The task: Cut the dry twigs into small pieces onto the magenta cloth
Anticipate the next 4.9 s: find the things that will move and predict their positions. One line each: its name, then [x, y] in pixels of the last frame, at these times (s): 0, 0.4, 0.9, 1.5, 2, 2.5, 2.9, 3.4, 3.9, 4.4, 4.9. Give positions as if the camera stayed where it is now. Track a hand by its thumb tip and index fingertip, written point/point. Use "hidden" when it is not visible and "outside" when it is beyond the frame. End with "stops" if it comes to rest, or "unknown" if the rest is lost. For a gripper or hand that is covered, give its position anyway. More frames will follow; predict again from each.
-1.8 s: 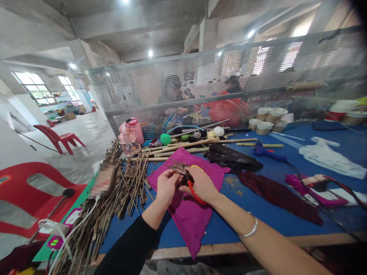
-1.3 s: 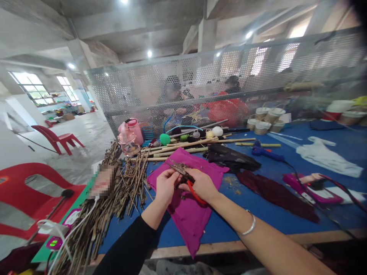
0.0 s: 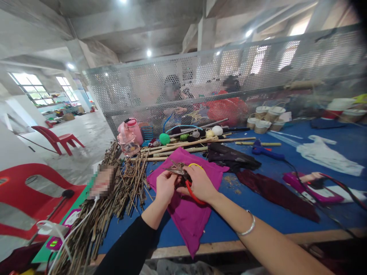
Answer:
red-handled scissors: [188, 182] [188, 182] [188, 181] [189, 178] [188, 182] [189, 182] [199, 169] [208, 171] [207, 171] [206, 173] [205, 174]
thin dry twig: hidden hidden hidden hidden hidden hidden hidden hidden hidden [164, 183] [173, 165]
left hand: [180, 171]/[180, 171] [179, 172]/[180, 172] [178, 170]/[179, 170] [177, 169]/[179, 171] [177, 172]/[182, 172] [176, 172]/[180, 176] [175, 172]/[176, 175] [183, 162]/[182, 166] unknown
right hand: [180, 187]/[182, 170] [180, 187]/[182, 172] [179, 185]/[182, 172] [180, 184]/[182, 173] [179, 188]/[181, 173] [180, 187]/[180, 175] [191, 173]/[194, 176] [198, 171]/[200, 162] [198, 171]/[199, 162] [197, 173]/[197, 164] [195, 175]/[196, 165]

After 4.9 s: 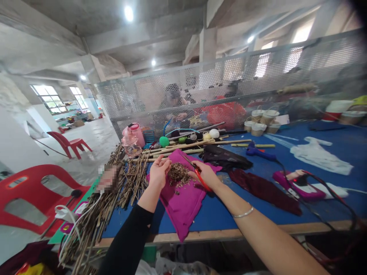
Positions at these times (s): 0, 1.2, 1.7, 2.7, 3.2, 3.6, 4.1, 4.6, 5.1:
thin dry twig: [169, 163] [175, 171] [170, 167] [169, 168] [168, 167] [170, 167] [172, 169] [173, 169] [170, 168]
left hand: [170, 160]/[164, 156] [176, 171]/[178, 171] [173, 167]/[170, 166] [172, 167]/[167, 167] [168, 163]/[166, 164] [170, 165]/[167, 165] [175, 167]/[170, 166] [175, 167]/[171, 165] [173, 168]/[167, 168]
right hand: [188, 173]/[190, 164] [186, 182]/[186, 174] [188, 182]/[188, 172] [188, 180]/[193, 181] [186, 179]/[188, 177] [185, 179]/[187, 176] [184, 180]/[187, 175] [184, 179]/[188, 176] [184, 182]/[186, 172]

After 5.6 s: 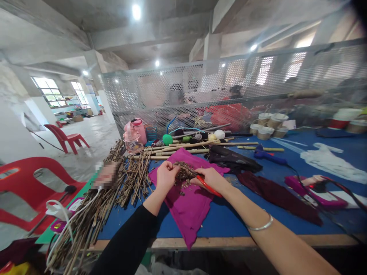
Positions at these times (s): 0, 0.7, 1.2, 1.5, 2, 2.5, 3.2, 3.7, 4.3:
red-handled scissors: [201, 179] [201, 179] [206, 171] [206, 172] [199, 175] [197, 176] [195, 179] stops
thin dry twig: [175, 167] [176, 169] [165, 175] [164, 168] [181, 167] [185, 171] stops
left hand: [178, 168]/[172, 170] [179, 169]/[175, 169] [166, 175]/[164, 176] [166, 171]/[167, 174] [184, 166]/[183, 166] [190, 170]/[187, 171] stops
right hand: [190, 181]/[192, 179] [191, 182]/[193, 178] [197, 171]/[198, 166] [196, 172]/[197, 167] [190, 179]/[191, 167] [187, 183]/[190, 169] [184, 187]/[186, 170] stops

